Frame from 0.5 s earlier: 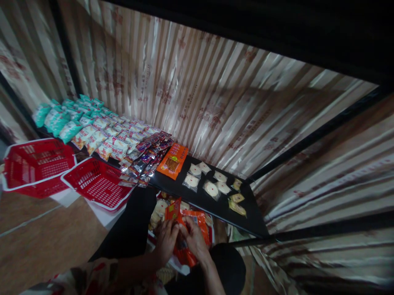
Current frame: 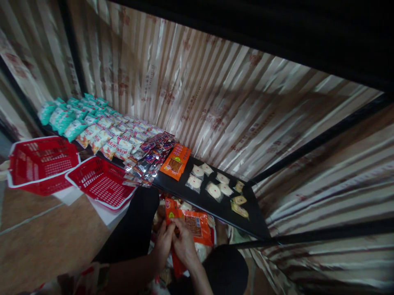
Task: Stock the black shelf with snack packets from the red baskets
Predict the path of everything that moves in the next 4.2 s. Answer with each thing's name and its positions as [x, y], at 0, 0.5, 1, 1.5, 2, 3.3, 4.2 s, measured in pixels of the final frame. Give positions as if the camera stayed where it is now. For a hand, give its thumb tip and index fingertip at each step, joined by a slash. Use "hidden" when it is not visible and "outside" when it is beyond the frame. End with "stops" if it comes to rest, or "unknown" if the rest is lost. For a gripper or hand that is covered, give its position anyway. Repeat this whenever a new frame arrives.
orange snack packet: [175, 236] [169, 224] [169, 215] [171, 204] [175, 187] [177, 169] [176, 170]
left hand: [171, 223]/[174, 222] [168, 213]/[168, 212] [170, 201]/[169, 200] [170, 194]/[172, 191] [168, 183]/[168, 174] [177, 167]/[177, 163] [180, 165]/[179, 160]
right hand: [173, 232]/[166, 224] [163, 229]/[160, 214] [182, 208]/[183, 204] [183, 201]/[181, 206] [185, 186]/[182, 187] [184, 169]/[183, 168] [182, 169]/[185, 166]

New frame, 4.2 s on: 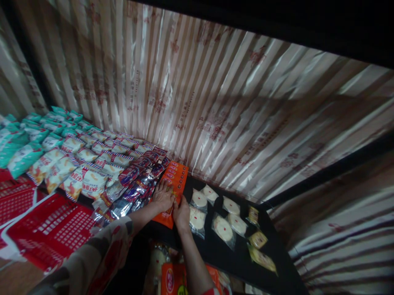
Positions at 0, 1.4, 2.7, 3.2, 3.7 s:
left hand: [173, 196]/[172, 186] [174, 197]/[175, 187] [183, 287]/[194, 266] outside outside
right hand: [177, 201]/[181, 195] [176, 201]/[176, 194] [186, 284]/[177, 271] [192, 294]/[186, 269] [196, 283]/[188, 276]

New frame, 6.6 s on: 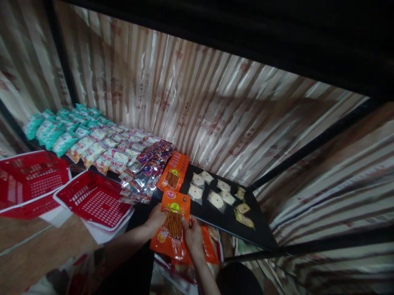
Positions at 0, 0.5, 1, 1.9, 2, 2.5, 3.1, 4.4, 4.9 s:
orange snack packet: [172, 225] [172, 201] [174, 193] [174, 185] stops
right hand: [184, 217]/[181, 219] [182, 197]/[180, 199] [182, 190]/[185, 185] [180, 183]/[181, 181] [180, 183]/[181, 181] [180, 182]/[180, 180] [180, 183]/[180, 180] [181, 182]/[181, 173] [182, 181]/[181, 174]

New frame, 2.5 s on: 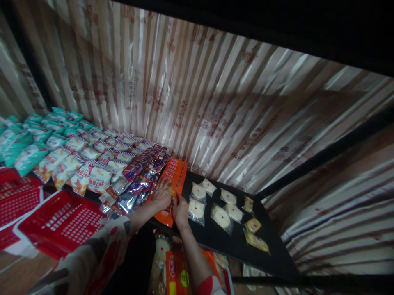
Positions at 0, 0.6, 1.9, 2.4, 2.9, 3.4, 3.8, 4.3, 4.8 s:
orange snack packet: [187, 275] [187, 275] [187, 275] [187, 275] [187, 275] [187, 275] [187, 275] [192, 282] [192, 287]
left hand: [170, 194]/[172, 185] [173, 195]/[174, 186] [174, 197]/[175, 186] [174, 197]/[175, 186] [176, 198]/[176, 187] [183, 230]/[187, 217] [188, 282]/[196, 262] outside outside
right hand: [175, 198]/[176, 194] [176, 199]/[176, 195] [177, 197]/[177, 185] [178, 196]/[177, 186] [179, 198]/[178, 189] [189, 227]/[183, 214] [196, 263]/[186, 256] [194, 281]/[186, 254] [194, 268]/[190, 265]

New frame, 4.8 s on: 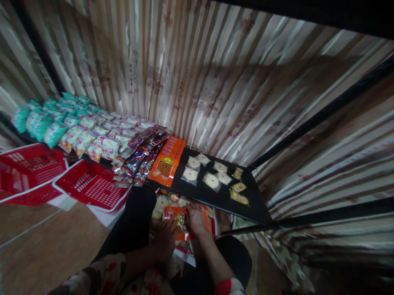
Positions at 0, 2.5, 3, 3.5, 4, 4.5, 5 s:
orange snack packet: [185, 223] [178, 211] [171, 204] [168, 191] [168, 182] stops
left hand: [175, 242]/[181, 228] [169, 194]/[172, 195] [164, 187]/[166, 188] unknown
right hand: [187, 211]/[184, 211] [185, 202]/[188, 198] [176, 198]/[175, 201] [171, 184]/[173, 188] [171, 174]/[172, 175] [170, 170]/[172, 171] [170, 170]/[171, 171]

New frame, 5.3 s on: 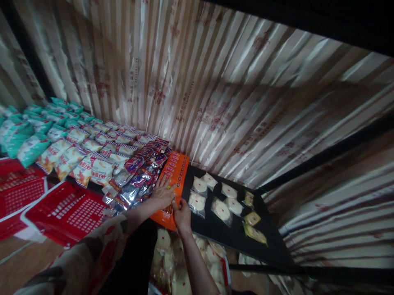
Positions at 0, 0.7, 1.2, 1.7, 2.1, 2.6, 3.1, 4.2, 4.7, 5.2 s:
left hand: [175, 194]/[176, 185] [176, 196]/[177, 184] [175, 195]/[177, 184] [175, 195]/[178, 184] [173, 196]/[176, 183] [168, 185]/[171, 180] [174, 179]/[175, 175] stops
right hand: [174, 200]/[175, 199] [176, 205]/[179, 199] [182, 189]/[183, 186] [187, 187]/[186, 184] [176, 186]/[176, 180] [174, 186]/[174, 180] [167, 188]/[170, 180] [187, 174]/[186, 171] stops

